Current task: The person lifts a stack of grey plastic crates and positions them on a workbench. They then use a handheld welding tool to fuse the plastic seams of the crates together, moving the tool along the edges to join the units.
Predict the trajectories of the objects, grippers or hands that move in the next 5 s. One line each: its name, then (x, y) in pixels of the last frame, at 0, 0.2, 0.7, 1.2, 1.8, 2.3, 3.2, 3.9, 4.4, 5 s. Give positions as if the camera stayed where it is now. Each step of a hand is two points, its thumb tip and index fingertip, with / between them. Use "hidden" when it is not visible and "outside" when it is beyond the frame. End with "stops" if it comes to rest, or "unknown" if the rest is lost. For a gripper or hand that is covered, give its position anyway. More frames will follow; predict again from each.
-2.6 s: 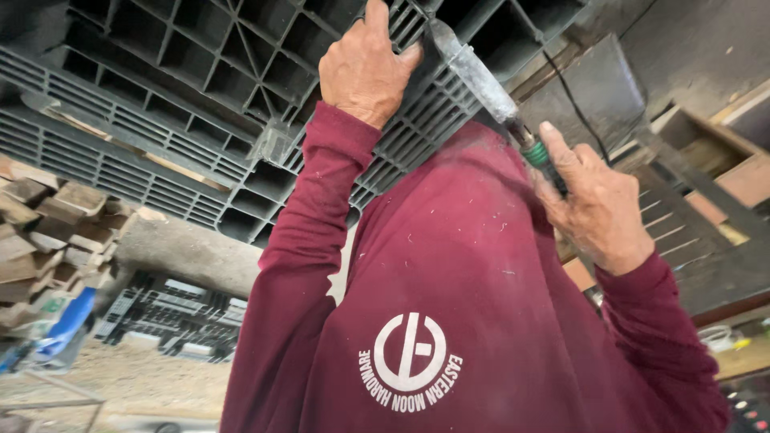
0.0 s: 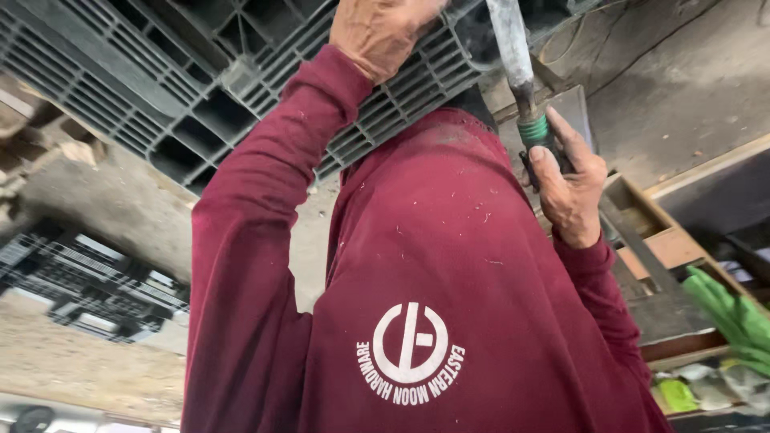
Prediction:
green-handled plastic welding iron: (521, 84) (513, 105) (474, 127) (463, 121) (455, 117) (448, 119) (444, 129) (443, 125) stops
left hand: (417, 15)/(436, 1) (416, 13)/(421, 7) (408, 19)/(414, 10) (408, 14)/outside (397, 11)/outside (384, 6)/outside outside outside outside outside
right hand: (536, 149)/(552, 114) (524, 168)/(541, 134) (493, 189)/(509, 157) (482, 183)/(496, 149) (471, 180)/(485, 140) (458, 179)/(476, 137) (453, 185)/(480, 155) (449, 178)/(479, 146) (444, 177)/(480, 141) (444, 174)/(480, 139)

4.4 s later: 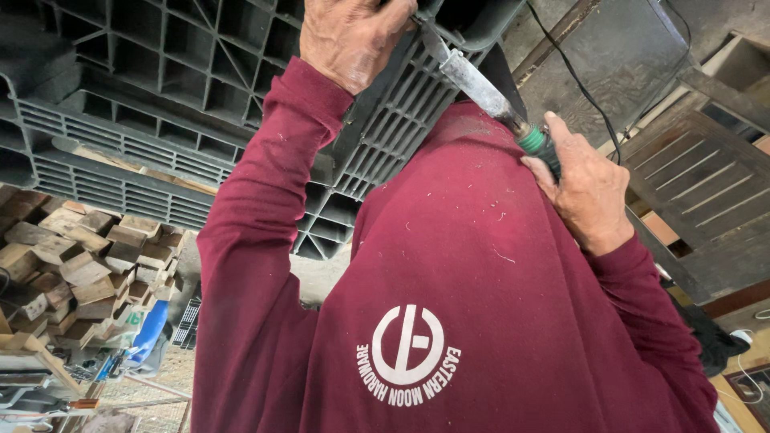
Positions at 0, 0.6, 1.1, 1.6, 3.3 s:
green-handled plastic welding iron: (500, 108) (500, 106) (504, 107) (516, 89) outside
right hand: (522, 160)/(550, 111) (521, 159)/(551, 109) (526, 161)/(555, 113) (552, 146)/(566, 103) (682, 7)/outside

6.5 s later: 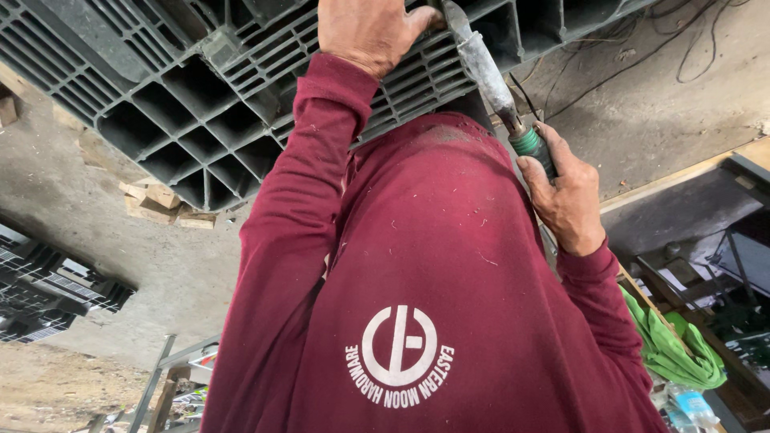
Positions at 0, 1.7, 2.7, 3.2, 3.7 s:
green-handled plastic welding iron: (502, 102) (502, 101) (489, 111) (478, 108) (486, 98)
right hand: (522, 158)/(540, 123) (521, 161)/(533, 132) (493, 168)/(510, 143) (488, 165)/(505, 139) (500, 154)/(521, 126)

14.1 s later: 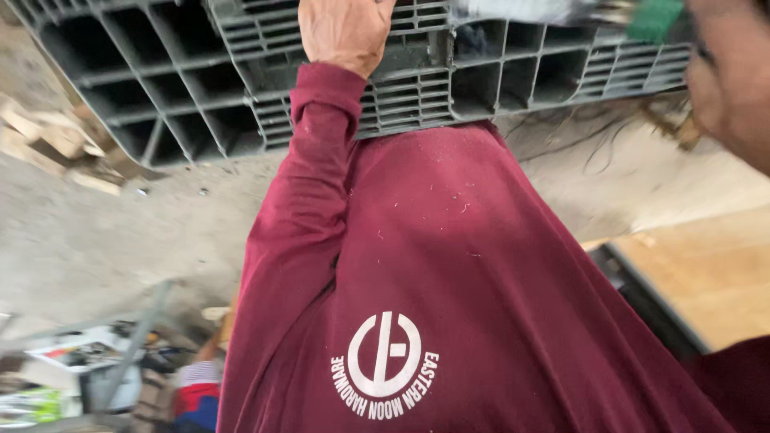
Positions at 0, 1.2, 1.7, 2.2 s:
green-handled plastic welding iron: (602, 12) (461, 118) (471, 107) (468, 100)
left hand: outside/(367, 8) outside outside outside
right hand: (614, 62)/(600, 0) (467, 182)/(489, 139) (474, 184)/(506, 135) (477, 175)/(503, 129)

